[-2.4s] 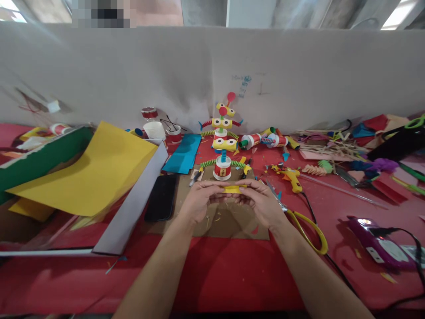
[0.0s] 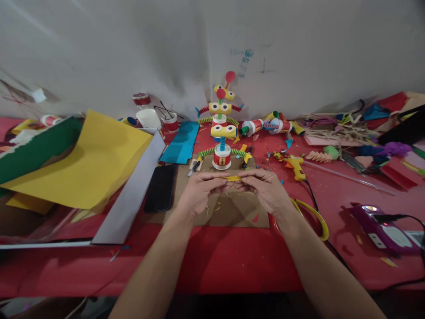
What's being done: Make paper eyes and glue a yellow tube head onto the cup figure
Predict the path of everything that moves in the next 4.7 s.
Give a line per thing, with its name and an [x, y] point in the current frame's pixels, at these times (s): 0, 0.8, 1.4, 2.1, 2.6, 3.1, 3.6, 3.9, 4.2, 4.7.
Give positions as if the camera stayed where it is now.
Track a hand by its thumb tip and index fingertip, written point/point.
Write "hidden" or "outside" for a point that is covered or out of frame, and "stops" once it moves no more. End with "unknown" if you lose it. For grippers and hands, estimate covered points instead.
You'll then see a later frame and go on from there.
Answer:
folded yellow paper strip: hidden hidden hidden hidden hidden hidden [201, 196] [201, 196] [197, 191] [217, 187]
left hand: [227, 180]/[229, 175] [232, 182]/[231, 175] [230, 181]/[227, 174] [227, 181]/[229, 175] [232, 182]/[232, 188] [231, 185]/[232, 188] [209, 183]/[211, 183] [202, 192]/[199, 188] [201, 183]/[201, 172] [211, 174]/[206, 176]
right hand: [243, 178]/[239, 175] [243, 178]/[239, 175] [239, 177]/[239, 174] [241, 175]/[241, 172] [237, 179]/[236, 175] [240, 176]/[237, 171] [238, 178]/[239, 176] [242, 178]/[240, 177] [252, 173]/[248, 167] [222, 196]/[223, 184]

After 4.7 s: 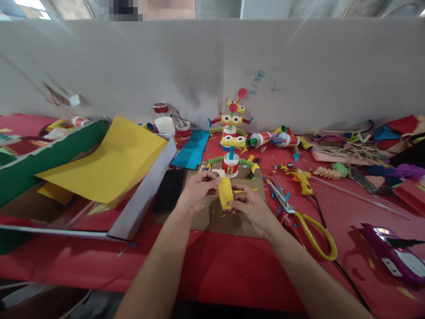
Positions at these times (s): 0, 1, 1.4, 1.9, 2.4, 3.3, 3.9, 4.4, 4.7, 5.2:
folded yellow paper strip: [226, 192] [236, 188] [238, 185] [241, 190] [241, 190] [240, 190] [240, 193] [238, 190] [236, 185] [239, 187]
left hand: [221, 180]/[215, 181] [240, 191]/[239, 189] [238, 187]/[240, 185] [237, 187]/[239, 183] [235, 185]/[236, 186] [237, 186]/[237, 185] [242, 190]/[242, 191] [243, 188]/[242, 186] [236, 185]/[235, 184] [236, 186]/[237, 185]
right hand: [230, 202]/[231, 190] [243, 195]/[241, 194] [244, 188]/[242, 186] [248, 187]/[245, 184] [249, 186]/[245, 186] [247, 185]/[243, 187] [243, 188]/[240, 191] [245, 187]/[239, 186] [245, 193]/[242, 185] [243, 194]/[243, 189]

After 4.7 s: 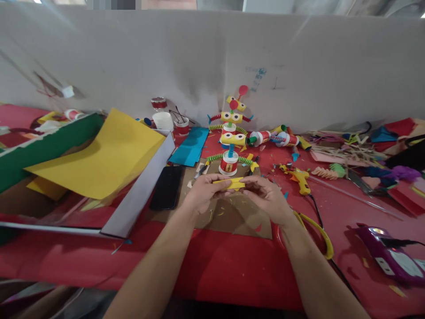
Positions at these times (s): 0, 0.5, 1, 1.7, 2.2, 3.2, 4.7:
left hand: [234, 183]/[233, 182] [234, 185]/[235, 183] [240, 187]/[241, 185] [235, 187]/[240, 186] [234, 186]/[233, 178] [227, 184]/[228, 183] [235, 191]/[236, 195]
right hand: [244, 191]/[240, 183] [241, 192]/[241, 188] [244, 185]/[243, 185] [244, 186]/[243, 184] [245, 184]/[245, 185] [248, 187]/[245, 185] [241, 189]/[239, 193]

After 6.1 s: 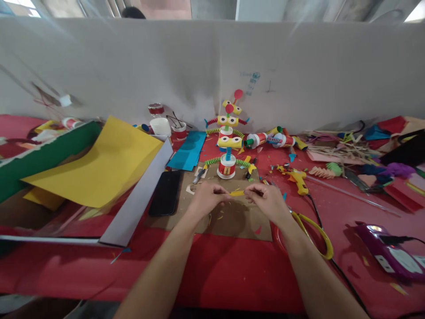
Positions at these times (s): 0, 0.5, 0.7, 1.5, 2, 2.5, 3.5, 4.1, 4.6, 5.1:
left hand: [230, 197]/[230, 199] [219, 182]/[221, 183] [215, 175]/[218, 173] [230, 154]/[226, 152] [230, 155]/[228, 156] [229, 154]/[228, 155] [228, 156]/[229, 160] [229, 157]/[229, 161] [229, 157]/[227, 157] [221, 164]/[223, 160]
right hand: [245, 191]/[243, 196] [251, 192]/[247, 193] [259, 185]/[254, 183] [230, 147]/[226, 139] [231, 152]/[227, 145] [246, 141]/[242, 142] [238, 163]/[231, 156] [238, 163]/[230, 157] [238, 160]/[230, 153] [237, 158]/[230, 151]

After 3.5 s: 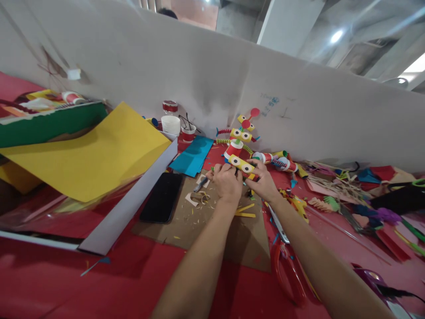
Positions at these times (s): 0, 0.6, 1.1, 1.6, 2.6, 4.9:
left hand: [238, 170]/[238, 174] [239, 171]/[238, 175] [240, 172]/[237, 171] [231, 177]/[233, 173] [234, 193]/[228, 184] [241, 168]/[238, 164]
right hand: [247, 179]/[241, 171] [248, 179]/[240, 171] [248, 176]/[241, 168] [247, 174]/[242, 165] [247, 167]/[245, 161] [246, 156]/[244, 162]

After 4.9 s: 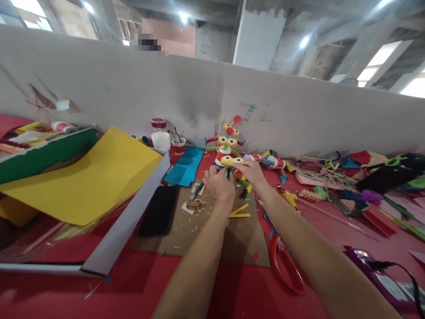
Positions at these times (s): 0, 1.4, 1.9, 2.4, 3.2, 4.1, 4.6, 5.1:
cup figure with yellow tube head and green arms: [230, 171] [232, 178] [232, 177] [231, 181] [230, 178] stops
left hand: [230, 173]/[227, 170] [232, 176]/[231, 180] [233, 178]/[229, 179] [228, 191]/[229, 183] [227, 192]/[223, 185] [224, 192]/[224, 189] [225, 189]/[223, 187] [226, 189]/[227, 187]
right hand: [232, 161]/[233, 167] [237, 176]/[234, 175] [238, 177]/[235, 176] [236, 179]/[234, 178] [239, 173]/[236, 175] [244, 167]/[243, 171] [248, 159]/[248, 159] [237, 156]/[236, 155]

